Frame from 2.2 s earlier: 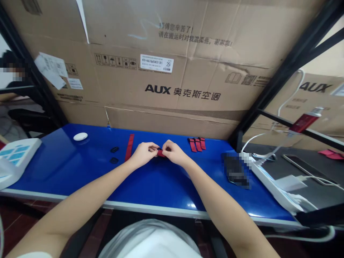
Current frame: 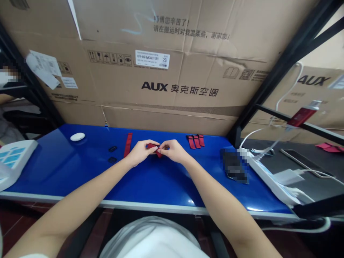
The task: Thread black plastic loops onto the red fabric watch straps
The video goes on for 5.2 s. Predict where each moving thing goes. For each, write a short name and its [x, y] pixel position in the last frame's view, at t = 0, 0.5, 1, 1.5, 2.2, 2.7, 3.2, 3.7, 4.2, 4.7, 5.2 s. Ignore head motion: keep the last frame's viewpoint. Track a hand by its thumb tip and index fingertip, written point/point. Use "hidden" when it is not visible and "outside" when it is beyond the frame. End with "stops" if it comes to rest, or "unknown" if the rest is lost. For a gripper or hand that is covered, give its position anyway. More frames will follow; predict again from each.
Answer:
red fabric watch strap: [158, 151] [156, 145] [155, 145] [157, 144] [160, 146] [160, 148] [161, 150] [158, 144] stops
left hand: [160, 148]/[161, 145] [159, 149]/[160, 141] [160, 150]/[159, 142] [157, 148]/[153, 142] [157, 146]/[154, 143] [155, 147]/[153, 144] [158, 158]/[161, 154] [158, 152]/[161, 148] [156, 152]/[153, 142] stops
right hand: [159, 151]/[159, 153] [160, 148]/[163, 143] [160, 146]/[162, 144] [157, 149]/[157, 141] [157, 151]/[155, 143] [161, 152]/[158, 146] [166, 148]/[166, 141] [160, 153]/[165, 141] [158, 152]/[164, 141] unknown

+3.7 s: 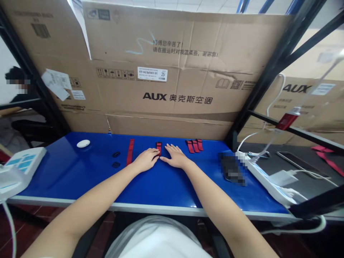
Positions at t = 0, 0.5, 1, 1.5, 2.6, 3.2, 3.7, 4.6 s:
red fabric watch strap: [159, 149] [159, 149] [159, 149] [159, 149] [159, 149] [184, 143] stops
red fabric watch strap: [130, 152] [130, 152] [130, 152] [130, 152] [130, 152] [151, 152] [158, 159] [167, 157]
black plastic loop: [116, 154] [116, 154] [116, 154] [116, 154] [116, 154] [116, 154] [121, 154] [130, 153]
black plastic loop: [116, 165] [116, 165] [116, 165] [116, 165] [116, 165] [116, 165] [116, 165] [135, 155]
left hand: [159, 157]/[161, 153] [157, 157]/[154, 147] [157, 157]/[154, 148] [157, 157]/[154, 147] [156, 155]/[150, 147] [156, 160]/[161, 154] [134, 150]/[136, 148] [135, 158]/[134, 154]

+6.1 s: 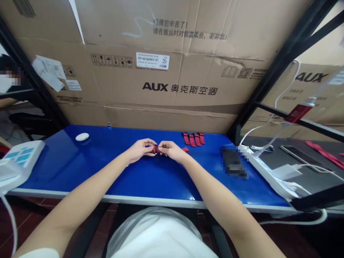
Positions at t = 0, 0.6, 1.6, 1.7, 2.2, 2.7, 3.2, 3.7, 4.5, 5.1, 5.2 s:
red fabric watch strap: [170, 149] [173, 145] [168, 149] [168, 149] [161, 148] [161, 150] [160, 150] [161, 146] [155, 147] [158, 149] [158, 149]
black plastic loop: [155, 149] [164, 142] hidden hidden hidden hidden hidden hidden hidden hidden hidden
black plastic loop: [142, 148] [142, 148] [156, 148] [156, 148] [158, 147] hidden hidden hidden hidden hidden hidden
left hand: [157, 148]/[156, 144] [142, 139]/[140, 140] [157, 149]/[158, 144] [157, 149]/[158, 145] [157, 149]/[156, 144] [159, 151]/[157, 147] [160, 149]/[160, 147] [152, 147]/[152, 143] [153, 140]/[149, 142] [155, 143]/[153, 141] [156, 144]/[156, 141]
right hand: [158, 149]/[159, 150] [162, 141]/[163, 143] [161, 148]/[161, 149] [160, 147]/[161, 149] [160, 145]/[161, 145] [160, 147]/[162, 149] [157, 149]/[160, 148] [169, 147]/[169, 146] [157, 147]/[157, 146] [157, 144]/[162, 144] [157, 144]/[163, 145]

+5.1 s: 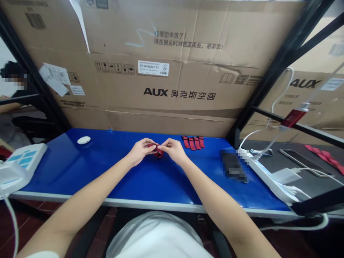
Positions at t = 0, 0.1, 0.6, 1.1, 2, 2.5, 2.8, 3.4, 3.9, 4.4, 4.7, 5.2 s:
left hand: [156, 147]/[154, 144] [157, 147]/[156, 144] [158, 149]/[158, 146] [160, 152]/[159, 146] [157, 149]/[154, 145] [155, 151]/[152, 149] [155, 157]/[156, 154] [159, 155]/[162, 151] [157, 155]/[160, 150] [156, 157]/[153, 147] stops
right hand: [158, 147]/[162, 148] [157, 148]/[163, 149] [157, 150]/[161, 148] [159, 149]/[162, 146] [158, 152]/[156, 145] [162, 155]/[160, 150] [163, 154]/[163, 145] [164, 155]/[166, 146] [161, 156]/[164, 146] [160, 157]/[163, 146] unknown

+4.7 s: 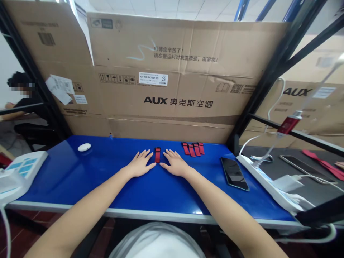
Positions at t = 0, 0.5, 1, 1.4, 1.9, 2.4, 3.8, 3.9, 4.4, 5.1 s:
red fabric watch strap: [186, 148] [186, 148] [186, 148] [186, 148] [186, 148] [186, 148] [186, 148] [186, 148] [185, 146] [178, 151]
red fabric watch strap: [157, 155] [157, 155] [160, 161] [160, 163] [170, 164] [161, 160] [166, 164] [159, 165] [150, 163] [150, 163]
left hand: [156, 164]/[154, 154] [156, 164]/[153, 153] [160, 166]/[159, 165] [164, 168]/[163, 162] [162, 161]/[162, 162] [164, 166]/[163, 159] [161, 154]/[161, 163] [162, 156]/[159, 164] [142, 143]/[134, 150] [131, 152]/[137, 146]

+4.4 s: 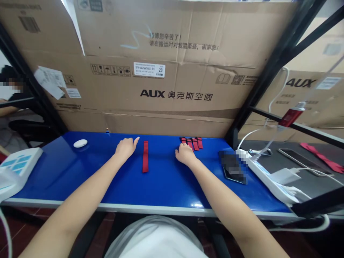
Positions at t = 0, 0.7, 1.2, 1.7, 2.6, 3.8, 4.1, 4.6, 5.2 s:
red fabric watch strap: [183, 141] [176, 146] [164, 153] [162, 157] [167, 142] [149, 154] stops
red fabric watch strap: [190, 143] [190, 143] [190, 143] [190, 143] [190, 143] [190, 143] [189, 141] [169, 154] [162, 160]
black plastic loop: hidden hidden hidden hidden [163, 151] hidden hidden hidden [121, 151]
left hand: [139, 138]/[132, 145] [128, 147]/[134, 141] [153, 151]/[151, 146] [166, 162]/[167, 155] [165, 155]/[167, 151] [138, 139]/[135, 144] [139, 144]/[132, 141] [144, 146]/[141, 145] [164, 164]/[164, 159]
right hand: [177, 150]/[180, 147] [168, 153]/[167, 150] [171, 153]/[170, 151] [166, 155]/[168, 155] [168, 144]/[167, 145] [170, 147]/[169, 147] [180, 147]/[180, 145] [178, 153]/[169, 146] [167, 163]/[166, 157]

